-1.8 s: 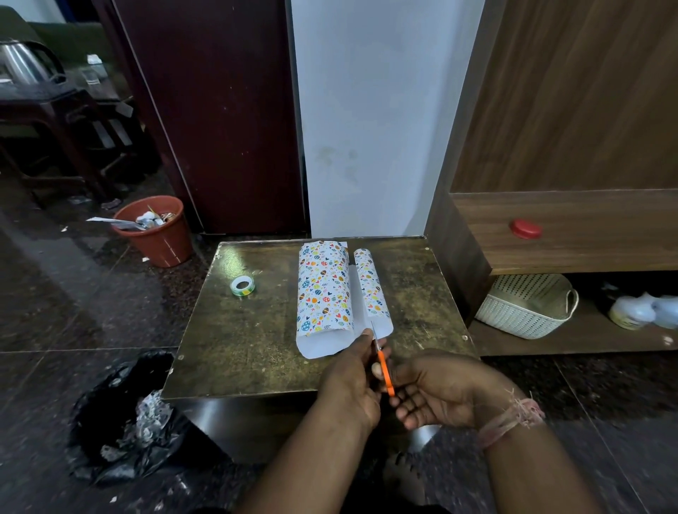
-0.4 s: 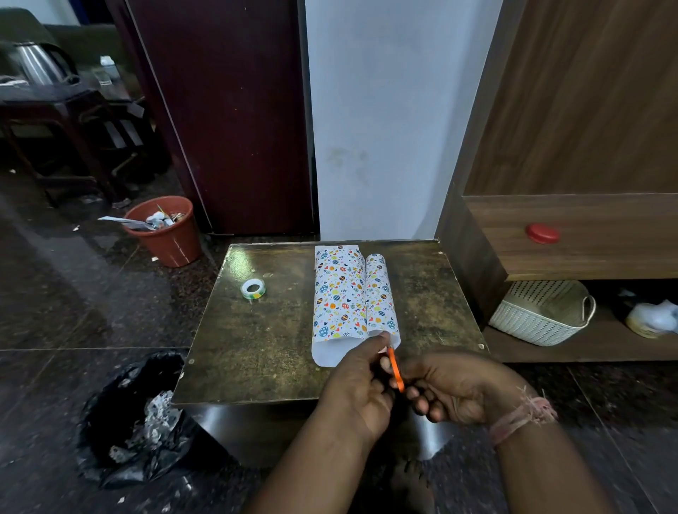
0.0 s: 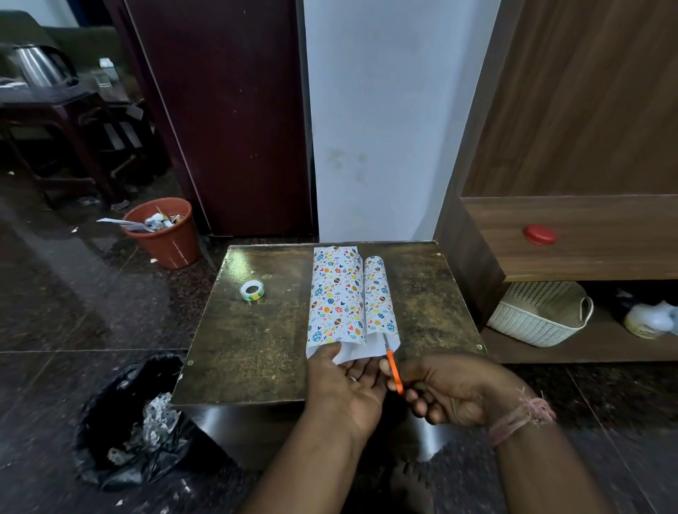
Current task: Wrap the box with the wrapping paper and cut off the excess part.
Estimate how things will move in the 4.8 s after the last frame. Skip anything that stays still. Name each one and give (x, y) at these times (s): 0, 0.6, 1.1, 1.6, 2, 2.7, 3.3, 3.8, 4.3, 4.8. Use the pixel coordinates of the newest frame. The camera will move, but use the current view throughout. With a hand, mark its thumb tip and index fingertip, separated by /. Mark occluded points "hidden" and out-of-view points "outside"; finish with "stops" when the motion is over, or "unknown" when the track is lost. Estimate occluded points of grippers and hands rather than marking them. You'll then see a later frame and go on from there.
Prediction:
orange-handled scissors: (392, 364) (389, 361) (388, 355) (385, 350) (382, 346) (382, 339) (379, 335) (376, 330) (380, 331) (378, 335)
box in patterned wrapping paper: (341, 301) (341, 304) (339, 306) (338, 310) (339, 310) (340, 310) (339, 311) (338, 315) stops
left hand: (352, 345)/(367, 342) (377, 359)/(382, 353) (377, 360)/(381, 356) (377, 361)/(381, 357) (376, 364)/(380, 358) (374, 366)/(378, 363) (370, 371)/(376, 366) (368, 377)/(377, 370) (363, 382)/(373, 376) (353, 385)/(365, 377)
right hand: (376, 366)/(393, 388) (372, 360)/(391, 385) (373, 358)/(392, 377) (369, 351)/(395, 371) (366, 344)/(389, 367) (367, 341)/(394, 364) (363, 336)/(390, 355) (361, 329)/(385, 354) (363, 336)/(386, 356) (361, 337)/(383, 362)

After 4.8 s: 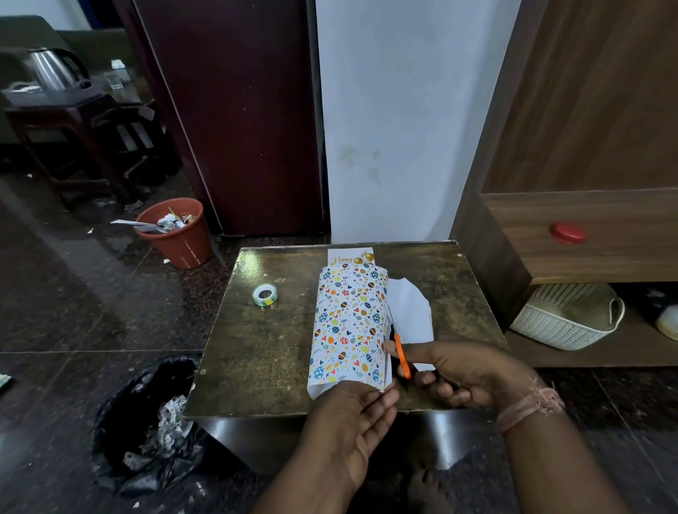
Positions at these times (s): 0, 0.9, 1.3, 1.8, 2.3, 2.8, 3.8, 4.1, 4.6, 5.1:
orange-handled scissors: (399, 346) (398, 342) (396, 346) (395, 342) (390, 334) (393, 331) (459, 321) (411, 309) (417, 293) (409, 296)
box in patterned wrapping paper: (352, 326) (357, 312) (356, 326) (353, 324) (350, 321) (351, 321) (350, 323) (350, 324) (350, 320) (347, 325)
left hand: (374, 399)/(386, 390) (397, 337)/(425, 394) (379, 323)/(378, 297) (375, 322)/(379, 303) (371, 323)/(378, 298) (368, 324)/(375, 298) (367, 325)/(374, 298) (367, 323)/(374, 298) (371, 324)/(374, 291) (367, 321)/(365, 286)
right hand: (381, 347)/(405, 374) (383, 351)/(410, 377) (383, 349)/(407, 373) (383, 350)/(408, 368) (381, 343)/(400, 360) (381, 341)/(403, 358) (458, 338)/(437, 356) (403, 319)/(398, 338) (407, 301)/(404, 316) (398, 304)/(394, 321)

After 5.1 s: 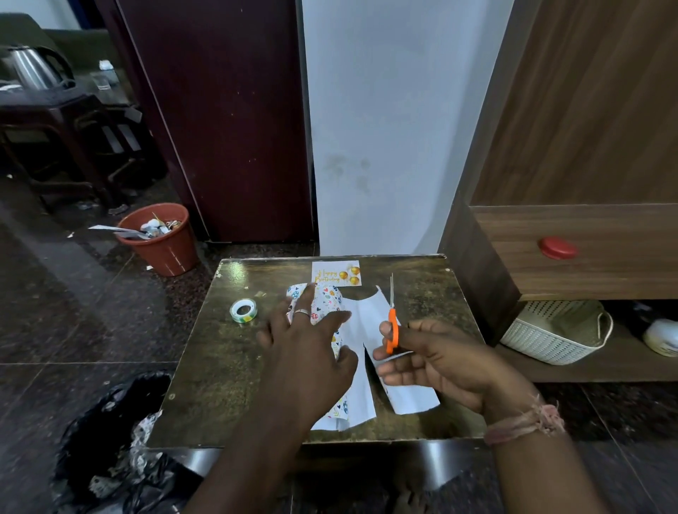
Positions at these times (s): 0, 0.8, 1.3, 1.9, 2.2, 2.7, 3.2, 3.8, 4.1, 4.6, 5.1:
orange-handled scissors: (392, 318) (382, 380) (377, 374) (368, 365) (369, 366) (367, 364) (368, 363) (363, 362) (364, 360) stops
box in patterned wrapping paper: (326, 348) (320, 353) (319, 355) stops
left hand: (348, 343)/(348, 305) (369, 367)/(345, 347) (356, 363)/(342, 358) (360, 364)/(345, 362) (358, 369)/(342, 372) (358, 365)/(344, 364) (357, 364)/(343, 362) (360, 356)/(345, 357) (356, 361)/(343, 360) (354, 355)/(342, 357) (357, 353)/(342, 360)
right hand: (380, 328)/(377, 343) (372, 382)/(392, 412) (365, 375)/(383, 405) (353, 365)/(372, 397) (354, 364)/(375, 395) (352, 365)/(377, 395) (356, 366)/(380, 390) (351, 363)/(375, 392) (354, 370)/(372, 386) (354, 365)/(371, 385) (347, 355)/(366, 389)

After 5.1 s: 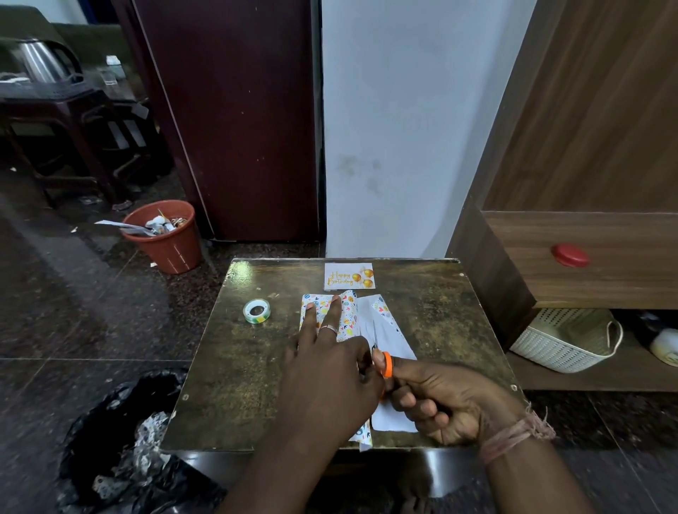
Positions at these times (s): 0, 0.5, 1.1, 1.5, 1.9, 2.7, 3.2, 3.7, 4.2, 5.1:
orange-handled scissors: (385, 360) (385, 364) (385, 363) (387, 366) (382, 363) (382, 355) (379, 350) (380, 347) (378, 348) (387, 320)
box in patterned wrapping paper: (334, 361) (335, 362) (334, 366) (333, 367) (332, 367) (335, 369) (333, 369) (337, 373) (336, 376) (330, 361)
left hand: (377, 357)/(360, 364) (380, 361)/(365, 365) (377, 373)/(362, 376) (373, 378)/(359, 378) (373, 379)/(359, 379) (372, 385)/(363, 382) (370, 385)/(361, 385) (377, 392)/(365, 388) (373, 397)/(366, 392) (365, 380)/(355, 380)
right hand: (368, 360)/(387, 394) (373, 371)/(392, 391) (373, 360)/(388, 395) (377, 375)/(394, 396) (372, 364)/(413, 399) (372, 359)/(400, 389) (368, 356)/(380, 375) (365, 348)/(383, 367) (363, 349)/(377, 375) (375, 328)/(377, 348)

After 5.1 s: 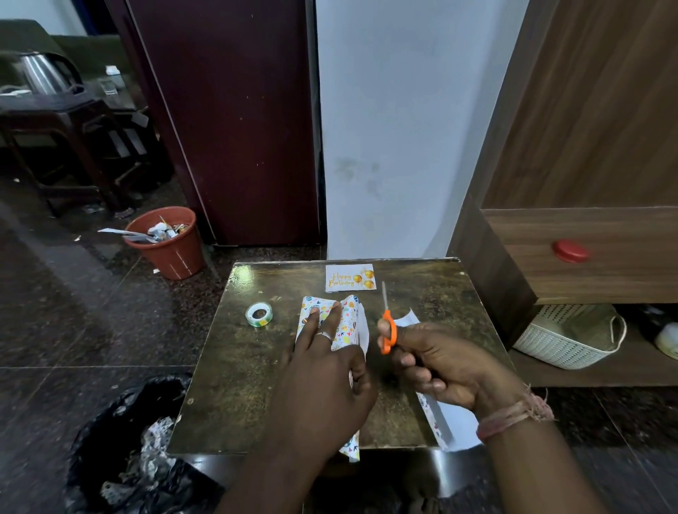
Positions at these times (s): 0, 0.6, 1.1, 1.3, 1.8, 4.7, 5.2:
orange-handled scissors: (388, 320) (364, 295) (266, 316) (274, 337) (286, 346) (266, 364) (266, 364)
strip of excess wrapping paper: (440, 408) (440, 408) (440, 408) (436, 369) (435, 346) hidden (447, 280)
left hand: (367, 380)/(358, 381) (365, 302)/(376, 304) (272, 312)/(276, 329) (283, 338)/(277, 357) (283, 347)/(275, 372) (354, 294)/(387, 315) (296, 285)/(319, 282)
right hand: (376, 329)/(378, 349) (357, 319)/(369, 334) (393, 335)/(419, 340) (401, 349)/(429, 330) (427, 314)/(416, 298) (372, 325)/(348, 300) (443, 296)/(433, 264)

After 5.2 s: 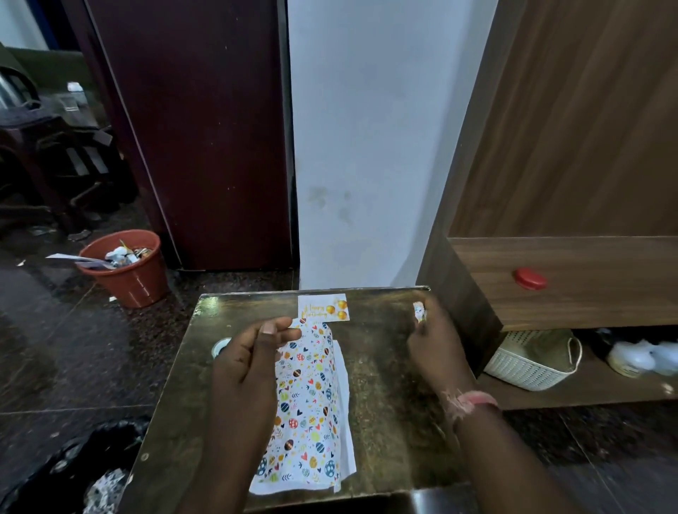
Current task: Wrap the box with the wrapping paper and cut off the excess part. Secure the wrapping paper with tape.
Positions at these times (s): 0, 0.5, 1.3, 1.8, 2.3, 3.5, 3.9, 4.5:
box in patterned wrapping paper: (305, 403) (305, 403) (306, 404) (324, 379) (318, 376) (321, 384) (323, 382) (330, 379)
left hand: (267, 324)/(291, 320) (281, 333)/(294, 328) (297, 381)/(295, 347) (319, 366)/(302, 340) (305, 349)/(330, 334) (320, 356)/(326, 338) (321, 356)/(338, 339) (302, 352)/(324, 357)
right hand: (415, 327)/(405, 295) (411, 319)/(425, 267) (338, 396)/(331, 391) (345, 367)/(345, 356) (343, 362)/(341, 329) (334, 372)/(394, 322) (340, 367)/(339, 367) (360, 355)/(364, 389)

